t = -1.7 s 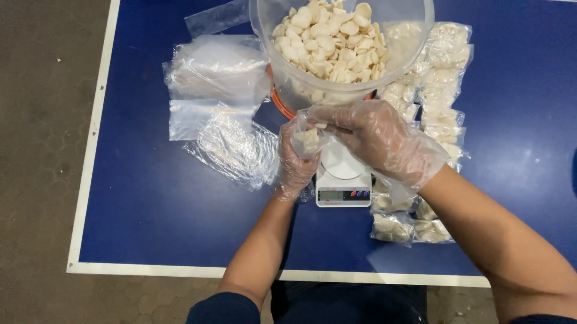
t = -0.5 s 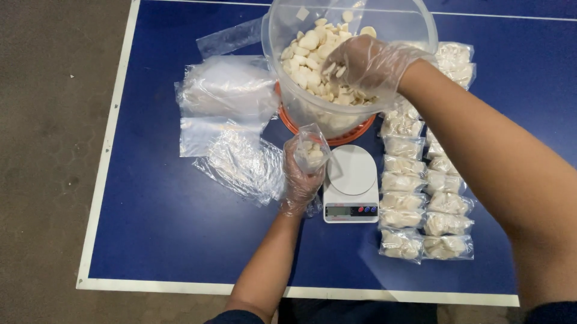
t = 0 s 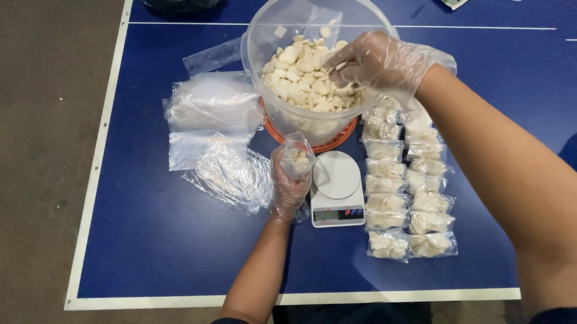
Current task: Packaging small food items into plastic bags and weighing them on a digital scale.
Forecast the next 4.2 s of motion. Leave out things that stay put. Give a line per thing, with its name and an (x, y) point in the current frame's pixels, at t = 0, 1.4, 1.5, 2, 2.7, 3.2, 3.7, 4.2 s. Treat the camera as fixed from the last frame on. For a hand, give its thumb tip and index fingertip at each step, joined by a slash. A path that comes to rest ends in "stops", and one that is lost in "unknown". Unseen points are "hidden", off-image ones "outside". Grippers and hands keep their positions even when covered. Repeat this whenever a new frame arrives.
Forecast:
right hand: (335, 72)/(327, 68) (309, 81)/(305, 79) (320, 101)/(297, 76) (315, 98)/(308, 93) (326, 69)/(315, 56) (336, 87)/(324, 64) (309, 144)/(292, 133) (303, 145)/(291, 127)

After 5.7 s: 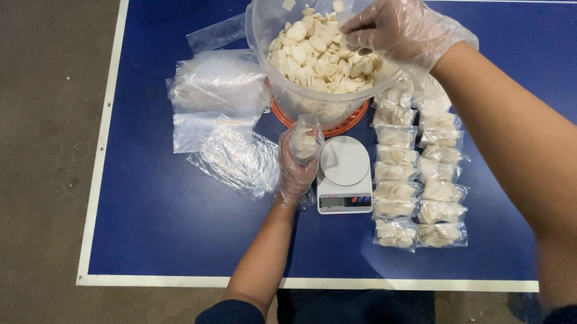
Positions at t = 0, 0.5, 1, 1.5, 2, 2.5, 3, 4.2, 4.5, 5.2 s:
right hand: (345, 42)/(340, 32) (325, 116)/(312, 106) (321, 67)/(309, 52) (340, 79)/(327, 81) (340, 61)/(334, 33) (339, 91)/(335, 83) (303, 126)/(300, 99) (323, 57)/(331, 61) (316, 52)/(333, 54) (328, 129)/(329, 116)

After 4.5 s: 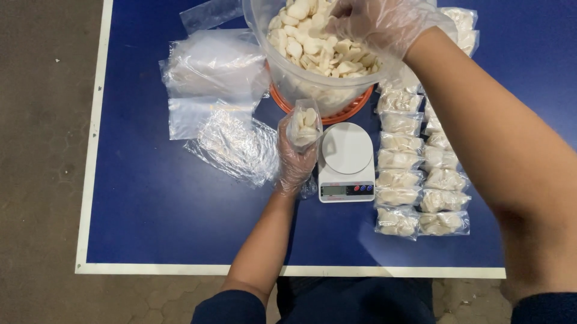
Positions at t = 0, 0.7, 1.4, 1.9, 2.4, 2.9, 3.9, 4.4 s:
clear plastic bag of crackers: (305, 126) (308, 128) (309, 137) (306, 127) (307, 130) (308, 129) (295, 133) (241, 154)
small pale cracker: hidden hidden hidden (378, 137) (371, 131) (366, 126) hidden hidden
left hand: (320, 136)/(296, 110) (321, 142)/(297, 114) (322, 143)/(304, 116) (322, 138)/(301, 116) (323, 139)/(305, 117) (323, 140)/(305, 118) (312, 141)/(287, 120) (263, 153)/(224, 145)
right hand: (318, 30)/(337, 33) (330, 115)/(332, 101) (311, 115)/(293, 102) (375, 123)/(365, 118) (379, 133)/(375, 132) (370, 121)/(366, 120) (325, 114)/(323, 102) (267, 156)/(261, 144)

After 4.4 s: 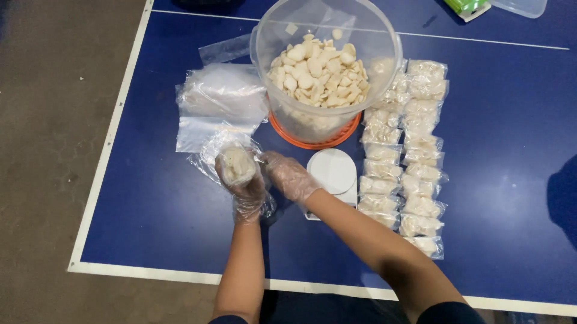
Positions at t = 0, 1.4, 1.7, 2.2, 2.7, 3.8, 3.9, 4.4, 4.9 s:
clear plastic bag of crackers: (237, 166) (365, 195) (411, 215) (388, 233) (376, 198) (369, 185) (365, 186) (350, 203) (350, 194)
left hand: (256, 166)/(223, 157) (370, 231)/(369, 202) (349, 219)/(363, 177) (391, 252)/(400, 210) (380, 210)/(372, 180) (383, 192)/(377, 178) (384, 194)/(377, 177) (348, 193)/(357, 184) (362, 210)/(349, 180)
right hand: (261, 172)/(256, 161) (401, 224)/(394, 212) (426, 220)/(431, 203) (390, 237)/(389, 219) (430, 226)/(422, 187) (391, 204)/(399, 151) (372, 200)/(375, 170) (371, 215)/(359, 198) (358, 200)/(362, 205)

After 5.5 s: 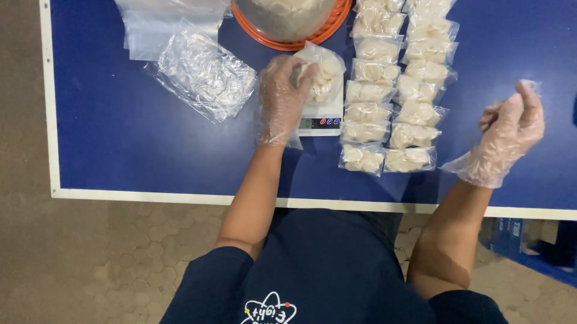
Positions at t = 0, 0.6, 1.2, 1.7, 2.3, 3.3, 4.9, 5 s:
clear plastic bag of crackers: (321, 76) (314, 79) (314, 79) (307, 88) (301, 88) (326, 96) (275, 95) (279, 97)
small bunch of pale crackers: hidden hidden hidden hidden hidden (363, 100) (331, 89) (325, 94)
left hand: (316, 67)/(306, 68) (210, 101)/(228, 118) (295, 94)/(280, 83) (314, 99)/(301, 64) (317, 73)/(303, 54) (339, 96)/(324, 79) (297, 95)/(274, 78) (300, 98)/(278, 81)
right hand: (515, 95)/(516, 85) (489, 113)/(484, 140) (491, 128)/(488, 152) (484, 129)/(484, 156) (377, 119)/(415, 78) (329, 118)/(349, 90) (309, 113)/(318, 85) (308, 116)/(313, 87)

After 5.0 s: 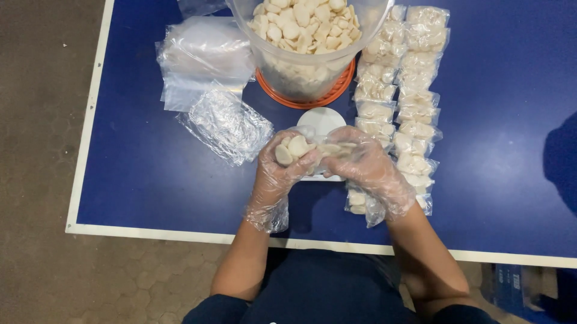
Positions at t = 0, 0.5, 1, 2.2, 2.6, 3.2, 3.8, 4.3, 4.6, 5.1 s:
clear plastic bag of crackers: (301, 149) (272, 145) (251, 133) (263, 141) (295, 149) (289, 146) (280, 142) stops
small bunch of pale crackers: (339, 148) (373, 126) hidden hidden hidden hidden hidden hidden hidden hidden
left hand: (321, 152)/(303, 138) (281, 136)/(269, 128) (244, 133)/(242, 129) (254, 139)/(258, 136) (283, 145)/(291, 138) (282, 149)/(287, 140) (274, 145)/(276, 138) stops
right hand: (325, 165)/(328, 142) (345, 135)/(351, 125) unknown

